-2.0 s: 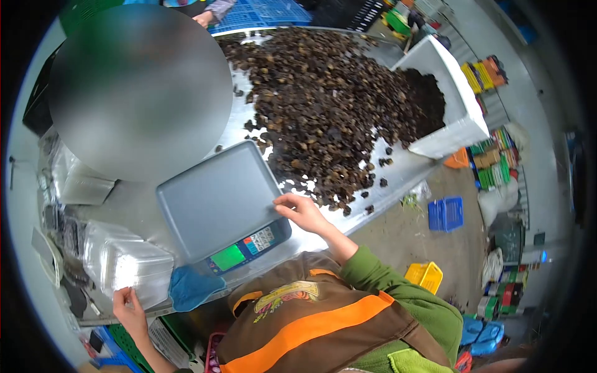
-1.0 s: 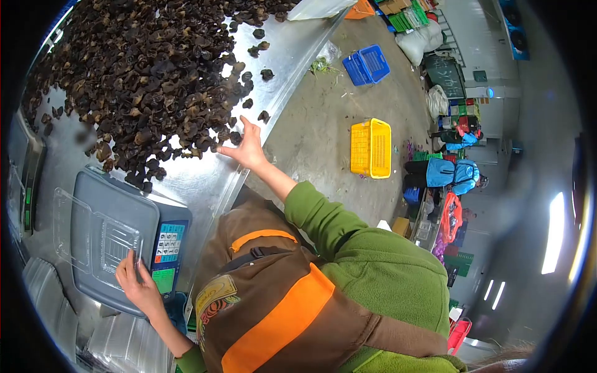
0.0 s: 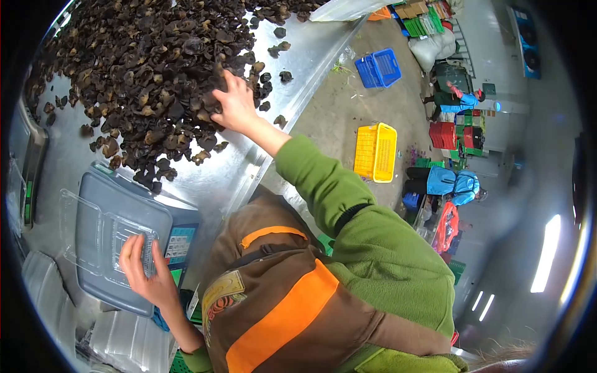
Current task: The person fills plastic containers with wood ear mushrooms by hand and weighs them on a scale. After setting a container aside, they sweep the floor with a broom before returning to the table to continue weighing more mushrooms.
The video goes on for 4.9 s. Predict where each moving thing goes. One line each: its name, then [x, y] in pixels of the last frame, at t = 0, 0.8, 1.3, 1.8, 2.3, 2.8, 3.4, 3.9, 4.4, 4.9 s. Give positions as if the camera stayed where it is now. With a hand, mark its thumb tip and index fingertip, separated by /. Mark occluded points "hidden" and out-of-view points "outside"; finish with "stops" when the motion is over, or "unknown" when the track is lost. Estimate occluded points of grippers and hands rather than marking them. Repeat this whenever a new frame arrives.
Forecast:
handful of wood ear mushrooms: hidden hidden hidden hidden hidden hidden hidden [215, 117] [201, 117] [166, 190]
left hand: [150, 245]/[138, 237] [158, 144]/[146, 134] [160, 144]/[148, 133] [176, 149]/[167, 136] [236, 176]/[229, 169] [240, 154]/[242, 159] [201, 161]/[201, 164] [200, 118]/[207, 121] [137, 247]/[127, 229] [140, 288]/[101, 301]
right hand: [214, 118]/[213, 96] [169, 124]/[174, 116] [170, 120]/[170, 119] [309, 114]/[300, 118] [315, 94]/[314, 83] [288, 124]/[281, 95] [270, 126]/[274, 76] [219, 149]/[212, 95] [206, 128]/[195, 111] [163, 200]/[156, 185]

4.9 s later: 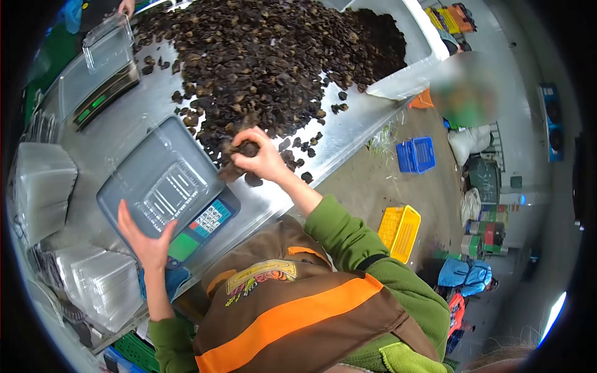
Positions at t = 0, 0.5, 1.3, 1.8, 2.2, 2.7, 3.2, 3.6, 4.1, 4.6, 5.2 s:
clear plastic clamshell container: [163, 182] [156, 184] [165, 179] [165, 179] [165, 179] [165, 179] [165, 179] [156, 188] [166, 200] [159, 209] hidden
handful of wood ear mushrooms: [243, 152] [163, 200] [171, 191] [171, 191] [171, 191] [171, 191] [171, 191] [171, 191] [169, 197] [158, 207] hidden
few wood ear mushroom pieces: hidden hidden hidden [259, 179] [246, 159] [198, 173] hidden hidden hidden hidden hidden
left hand: [165, 219]/[122, 203] [182, 205]/[136, 180] [112, 226]/[104, 220] [116, 225]/[112, 219] [112, 225]/[108, 219] [118, 205]/[115, 198] [109, 173]/[108, 175] [91, 177]/[110, 168] [151, 233]/[143, 219] [169, 236]/[168, 234] [61, 304]/[66, 301]
right hand: [236, 158]/[237, 145] [175, 211]/[159, 199] [243, 199]/[233, 189] [257, 178]/[257, 170] [245, 161]/[245, 148] [203, 170]/[201, 161] [198, 181]/[202, 167] [169, 188]/[168, 179] [205, 172]/[203, 167] [208, 192]/[211, 191] [176, 217]/[173, 207]

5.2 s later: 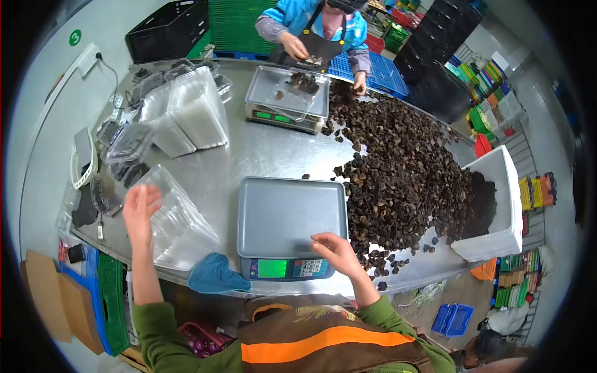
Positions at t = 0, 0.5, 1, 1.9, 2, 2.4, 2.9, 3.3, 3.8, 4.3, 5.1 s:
clear plastic clamshell container: hidden [189, 231] [235, 228] [311, 218] [310, 218] [318, 217] [310, 202] [316, 204] [315, 207] [315, 207] [322, 221]
handful of wood ear mushrooms: hidden hidden hidden [368, 228] [371, 227] [374, 227] [311, 218] [314, 220] stops
few wood ear mushroom pieces: hidden hidden hidden hidden hidden hidden hidden [337, 207] [369, 219] [378, 240] hidden
left hand: [146, 194]/[151, 198] [181, 246]/[173, 241] unknown
right hand: [315, 247]/[313, 239] [349, 271]/[348, 267] unknown

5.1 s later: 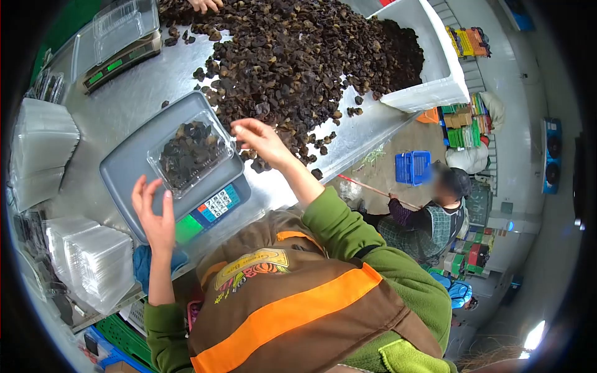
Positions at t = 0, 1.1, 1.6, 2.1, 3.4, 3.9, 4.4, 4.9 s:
clear plastic clamshell container: hidden hidden [91, 268] [113, 260] [204, 146] [183, 142] [199, 140] [189, 144]
handful of wood ear mushrooms: hidden hidden hidden hidden [285, 113] [189, 154] [201, 155] [201, 155]
handful of wood ear mushrooms: hidden hidden hidden hidden hidden hidden [258, 120] [224, 141]
left hand: [159, 190]/[152, 179] [40, 288]/[41, 277] [101, 295]/[98, 296] [65, 278]/[56, 276] [209, 194]/[193, 149] [206, 172]/[167, 128] [212, 171]/[193, 135] [205, 177]/[162, 135]
right hand: [239, 127]/[235, 125] [187, 186]/[183, 174] [222, 187]/[220, 179] [281, 178]/[316, 155] [271, 124]/[276, 109] [197, 163]/[186, 135] [254, 128]/[261, 110] [221, 144]/[219, 133]

